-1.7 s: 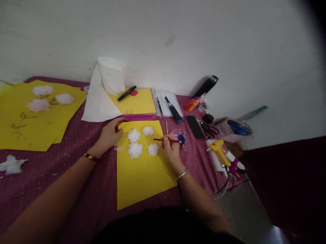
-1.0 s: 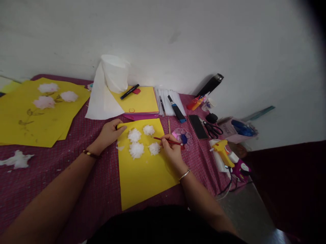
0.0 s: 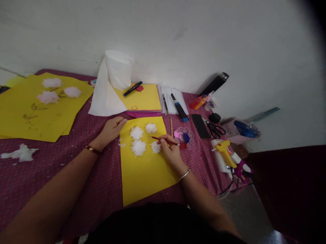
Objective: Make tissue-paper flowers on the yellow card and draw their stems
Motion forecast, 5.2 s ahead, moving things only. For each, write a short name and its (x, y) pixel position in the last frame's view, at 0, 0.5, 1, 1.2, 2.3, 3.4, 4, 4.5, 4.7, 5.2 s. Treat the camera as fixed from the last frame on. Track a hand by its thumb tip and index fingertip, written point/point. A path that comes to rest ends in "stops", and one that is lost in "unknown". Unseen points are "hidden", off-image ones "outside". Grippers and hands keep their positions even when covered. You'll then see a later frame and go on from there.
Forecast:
red and black pencil: (165, 141) (165, 141) (158, 143) (159, 143) (162, 142) (167, 140) (172, 134) (171, 134) (170, 135) (169, 138)
right hand: (161, 139)/(159, 140) (161, 140)/(158, 140) (157, 144)/(151, 141) (157, 143)/(151, 141) (162, 140)/(158, 144) (167, 138)/(163, 141) (172, 132)/(169, 134) (170, 132)/(168, 134) (170, 132)/(168, 135) (170, 135)/(168, 140)

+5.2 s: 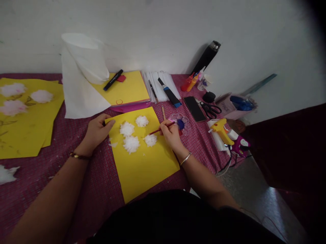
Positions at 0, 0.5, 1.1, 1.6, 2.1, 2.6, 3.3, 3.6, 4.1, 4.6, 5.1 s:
red and black pencil: (161, 129) (168, 125) (167, 156) (166, 155) (166, 155) (165, 161) (158, 183) (154, 188) (156, 156) (156, 154) (153, 136)
right hand: (161, 125)/(160, 130) (170, 125)/(164, 125) (163, 155)/(160, 155) (162, 155)/(158, 153) (162, 155)/(158, 153) (162, 160)/(159, 161) (155, 184)/(152, 187) (152, 187)/(150, 189) (152, 157)/(148, 156) (153, 154)/(150, 155) (150, 135)/(148, 138)

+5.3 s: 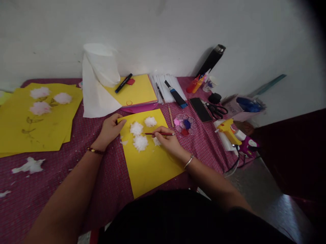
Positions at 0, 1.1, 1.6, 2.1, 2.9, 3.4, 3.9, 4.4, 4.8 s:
red and black pencil: (159, 134) (159, 135) (166, 147) (164, 146) (166, 147) (169, 147) (172, 145) (182, 140) (178, 172)
left hand: (125, 121)/(124, 123) (125, 121)/(123, 122) (125, 121)/(123, 122) (125, 121)/(123, 122) (124, 121)/(122, 122) (125, 121)/(122, 122) (124, 120)/(121, 123) (96, 109)/(108, 122) (135, 141)/(125, 150)
right hand: (155, 133)/(154, 136) (156, 133)/(155, 137) (164, 146)/(162, 149) (161, 145)/(159, 148) (163, 146)/(161, 149) (166, 147)/(164, 150) (170, 143)/(168, 145) (181, 135)/(177, 138) (174, 170)/(171, 173)

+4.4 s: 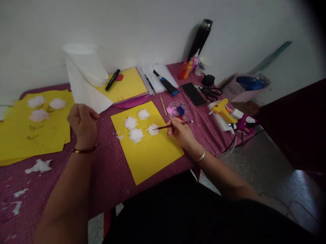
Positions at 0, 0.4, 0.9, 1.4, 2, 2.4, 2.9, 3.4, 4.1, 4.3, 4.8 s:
red and black pencil: (173, 125) (172, 156) (169, 163) (165, 179) (164, 180) (165, 180) (168, 177) (167, 176) (174, 151) (171, 147) (163, 161)
left hand: (83, 107)/(99, 118) (128, 133)/(120, 142) (132, 138)/(126, 143) (131, 138)/(127, 144) (130, 138)/(124, 144) (130, 138)/(124, 143) (130, 138)/(123, 144) (130, 139)/(123, 144) (130, 138)/(124, 143) stops
right hand: (172, 120)/(168, 124) (168, 154)/(166, 157) (166, 162)/(162, 164) (158, 178)/(157, 181) (159, 180)/(158, 184) (159, 180)/(158, 184) (161, 178)/(161, 183) (162, 175)/(161, 180) (165, 152)/(165, 155) (162, 148)/(158, 153) (152, 165)/(150, 168)

